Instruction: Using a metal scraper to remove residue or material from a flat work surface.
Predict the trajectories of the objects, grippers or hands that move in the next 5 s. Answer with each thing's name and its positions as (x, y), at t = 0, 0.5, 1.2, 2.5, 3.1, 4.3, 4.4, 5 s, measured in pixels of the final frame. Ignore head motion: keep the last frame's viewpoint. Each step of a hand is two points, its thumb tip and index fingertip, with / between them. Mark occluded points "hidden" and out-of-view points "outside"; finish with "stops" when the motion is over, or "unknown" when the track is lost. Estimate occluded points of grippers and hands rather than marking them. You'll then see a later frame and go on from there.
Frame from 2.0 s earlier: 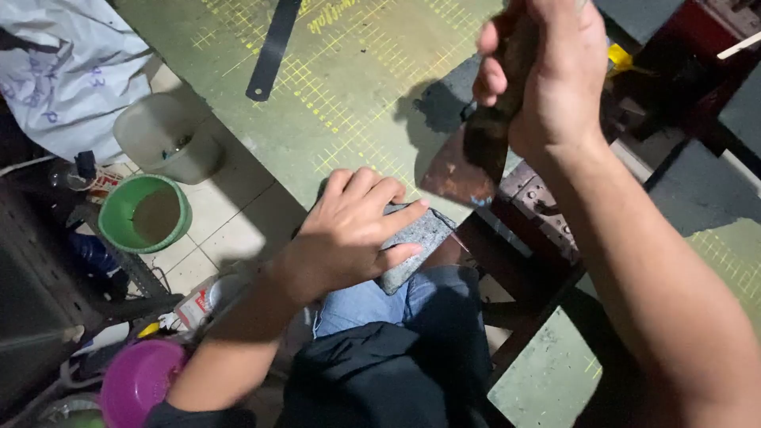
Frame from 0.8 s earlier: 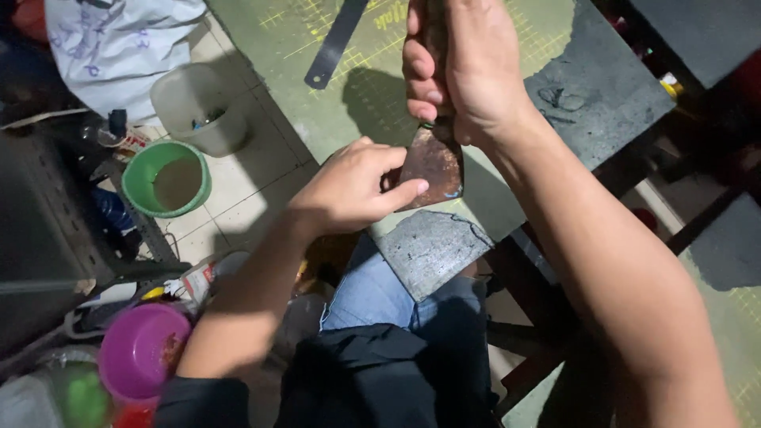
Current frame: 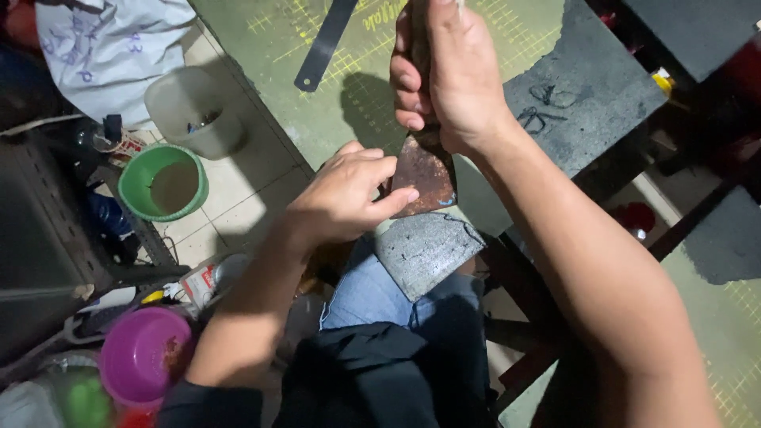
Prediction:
rusty metal scraper with worn green handle: (426, 140) (455, 130) (460, 146) (474, 151) (490, 140) (506, 150) (507, 152) (488, 154)
left hand: (414, 192)/(376, 193) (439, 188)/(396, 184) (438, 197)/(404, 201) (444, 197)/(402, 198) (461, 187)/(415, 178) (472, 189)/(430, 190) (471, 192)/(432, 189) (455, 193)/(407, 187)
right hand: outside/(405, 48) outside/(471, 34) outside/(471, 51) outside/(489, 47) outside/(507, 17) outside/(546, 68) outside/(542, 68) (516, 12)/(535, 78)

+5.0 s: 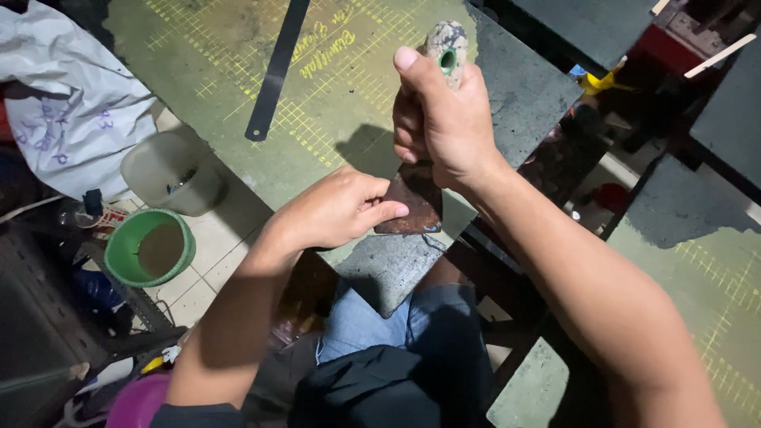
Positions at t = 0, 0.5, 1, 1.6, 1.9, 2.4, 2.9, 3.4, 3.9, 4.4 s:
rusty metal scraper with worn green handle: (419, 170) (450, 148) (444, 167) (432, 165) (429, 160) (433, 139) (444, 150) (433, 151) (434, 153) (444, 149)
left hand: (405, 209)/(360, 211) (430, 189)/(383, 197) (428, 205)/(384, 206) (414, 202)/(376, 206) (414, 199)/(373, 203) (418, 191)/(373, 196) (415, 200)/(395, 209) (409, 200)/(390, 211) (410, 200)/(387, 212) (424, 204)/(400, 209)
right hand: (399, 52)/(434, 101) (450, 1)/(476, 64) (450, 44)/(469, 103) (428, 40)/(454, 94) (424, 37)/(447, 88) (457, 43)/(450, 20) (422, 206)/(438, 214) (432, 202)/(448, 209) (431, 203)/(448, 211) (442, 197)/(454, 205)

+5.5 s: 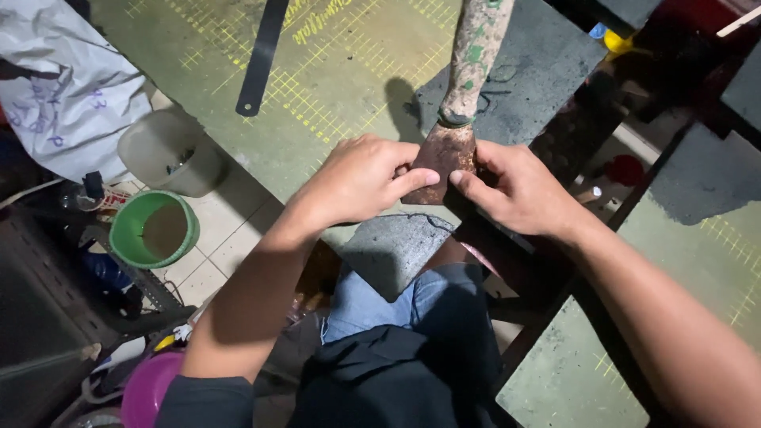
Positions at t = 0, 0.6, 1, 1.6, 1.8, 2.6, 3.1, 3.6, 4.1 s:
rusty metal scraper with worn green handle: (455, 121) (460, 145) (493, 123) (482, 141) (482, 150) (488, 136) (490, 143) stops
left hand: (432, 176)/(402, 187) (432, 188)/(407, 202) (455, 174)/(437, 187) (444, 188)/(412, 191) (444, 194)/(411, 197) (451, 182)/(418, 187) (453, 185)/(419, 190) (453, 193)/(416, 190) (451, 192)/(411, 190)
right hand: (446, 171)/(466, 180) (447, 197)/(472, 206) (486, 183)/(501, 197) (467, 194)/(487, 204) (462, 199)/(485, 211) (476, 189)/(492, 200) (473, 195)/(492, 206) stops

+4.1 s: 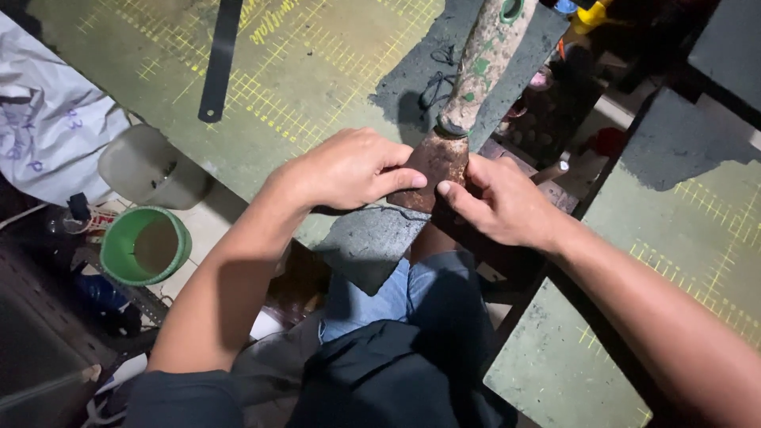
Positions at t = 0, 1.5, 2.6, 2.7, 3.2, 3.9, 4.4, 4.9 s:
rusty metal scraper with worn green handle: (453, 128) (491, 157) (487, 149) (481, 152) (477, 153) (566, 112) (519, 113) (481, 134)
left hand: (422, 180)/(384, 181) (455, 202)/(413, 195) (446, 198)/(408, 190) (438, 202)/(404, 192) (433, 203)/(394, 194) (434, 164)/(434, 155) (398, 251)/(400, 213) (420, 192)/(422, 187)
right hand: (444, 183)/(464, 192) (462, 204)/(484, 222) (454, 201)/(474, 217) (456, 200)/(476, 219) (453, 199)/(475, 219) (514, 179)/(507, 183) (478, 178)/(473, 182) (461, 183)/(473, 201)

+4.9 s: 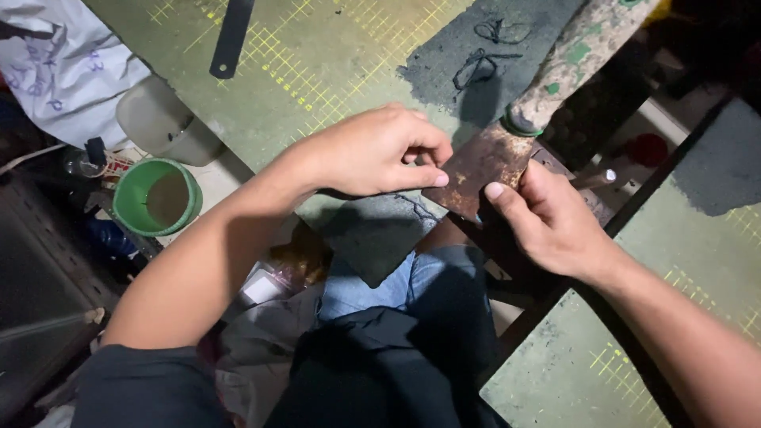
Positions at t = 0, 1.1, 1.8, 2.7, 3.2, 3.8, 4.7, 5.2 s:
rusty metal scraper with worn green handle: (521, 122) (510, 133) (510, 129) (507, 144) (501, 143) (518, 135) (499, 138) (505, 135)
left hand: (441, 180)/(444, 175) (434, 184)/(428, 185) (431, 176)/(430, 178) (424, 177)/(422, 179) (421, 178)/(418, 181) (435, 182)/(430, 183) (424, 180)/(412, 187) (429, 179)/(421, 183)
right hand: (488, 177)/(498, 198) (481, 187)/(506, 204) (478, 186)/(503, 203) (472, 192)/(487, 211) (467, 195)/(485, 213) (486, 191)/(513, 215) (471, 188)/(493, 212) (476, 192)/(495, 206)

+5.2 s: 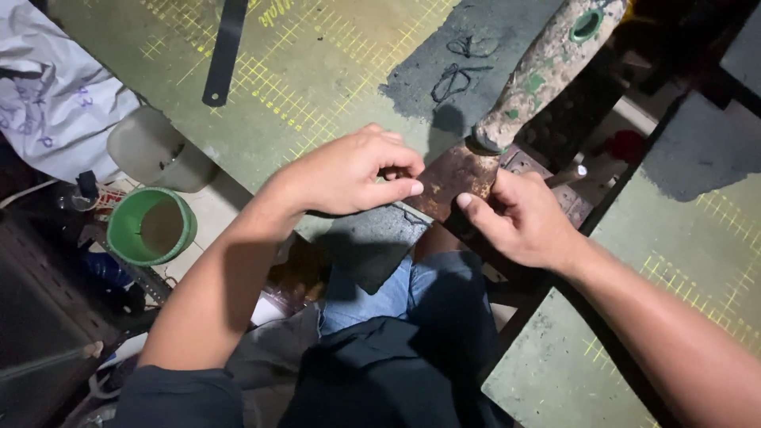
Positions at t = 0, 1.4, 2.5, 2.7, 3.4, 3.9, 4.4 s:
rusty metal scraper with worn green handle: (484, 143) (461, 127) (390, 101) (395, 115) (336, 106) (337, 117) (345, 105)
left hand: (417, 188)/(410, 192) (393, 177)/(392, 182) (364, 177)/(346, 185) (362, 188)/(340, 195) (331, 193)/(307, 204) (334, 201)/(304, 212) (338, 191)/(314, 203)
right hand: (463, 198)/(481, 210) (442, 184)/(466, 195) (391, 160)/(420, 166) (386, 175)/(422, 178) (349, 170)/(379, 170) (350, 175)/(384, 173) (354, 164)/(387, 171)

